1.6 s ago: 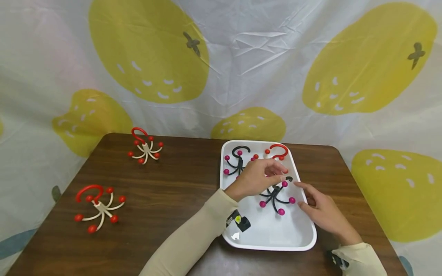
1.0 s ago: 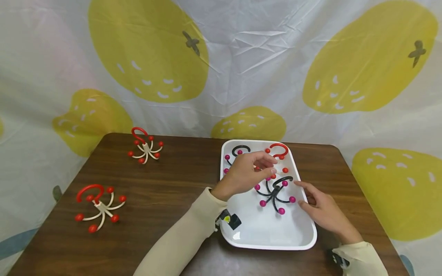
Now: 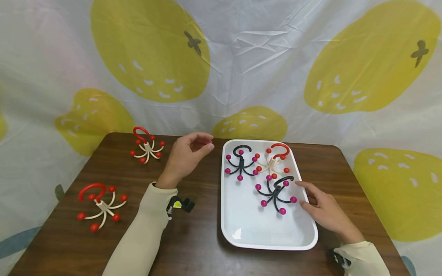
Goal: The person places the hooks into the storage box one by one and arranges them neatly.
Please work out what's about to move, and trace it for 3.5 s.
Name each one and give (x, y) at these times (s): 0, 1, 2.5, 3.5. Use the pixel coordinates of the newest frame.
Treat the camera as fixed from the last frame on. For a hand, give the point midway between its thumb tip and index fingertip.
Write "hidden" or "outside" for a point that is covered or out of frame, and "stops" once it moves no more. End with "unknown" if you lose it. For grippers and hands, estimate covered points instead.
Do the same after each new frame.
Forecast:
left hand: (216, 142) (166, 134) (150, 127) (153, 130)

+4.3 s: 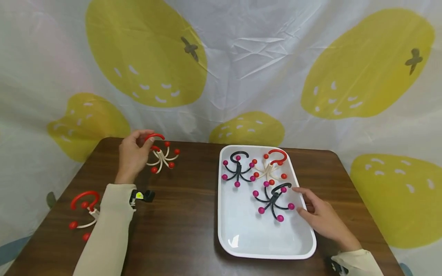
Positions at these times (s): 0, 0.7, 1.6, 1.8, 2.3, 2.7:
cream multi-prong hanger with red hook: (161, 155) (171, 157) (204, 170) (209, 172) (223, 179) (231, 182)
left hand: (161, 134) (171, 136) (205, 149) (211, 151) (226, 157) (234, 160)

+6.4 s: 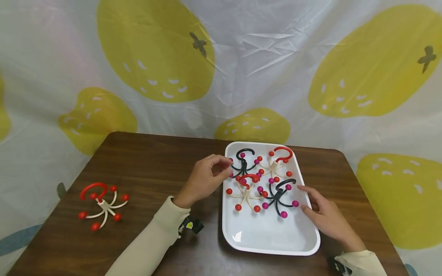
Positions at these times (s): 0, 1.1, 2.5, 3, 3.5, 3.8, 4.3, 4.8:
cream multi-prong hanger with red hook: (104, 205) (104, 205) (104, 205) (104, 205) (104, 205) (103, 205) (106, 204) (113, 200)
left hand: (234, 166) (185, 156) (128, 156) (112, 162) (116, 177) (117, 179) (116, 179) (122, 176)

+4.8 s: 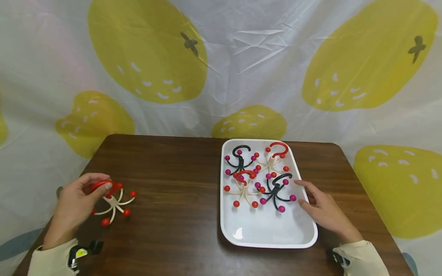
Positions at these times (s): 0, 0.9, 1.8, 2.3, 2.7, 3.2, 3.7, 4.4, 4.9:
cream multi-prong hanger with red hook: (112, 201) (126, 188) (137, 182) (144, 180) (151, 180) (168, 177) (184, 177) (204, 178) (214, 182)
left hand: (120, 177) (131, 169) (142, 161) (150, 158) (159, 159) (177, 157) (195, 157) (217, 160) (229, 163)

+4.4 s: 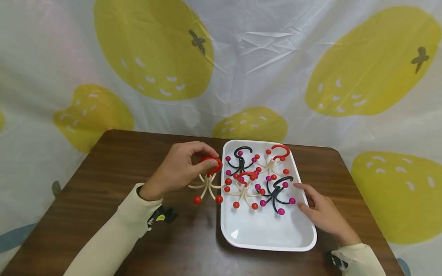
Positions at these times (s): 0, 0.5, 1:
cream multi-prong hanger with red hook: (208, 179) (218, 183) (231, 189)
left hand: (220, 160) (232, 164) (244, 171)

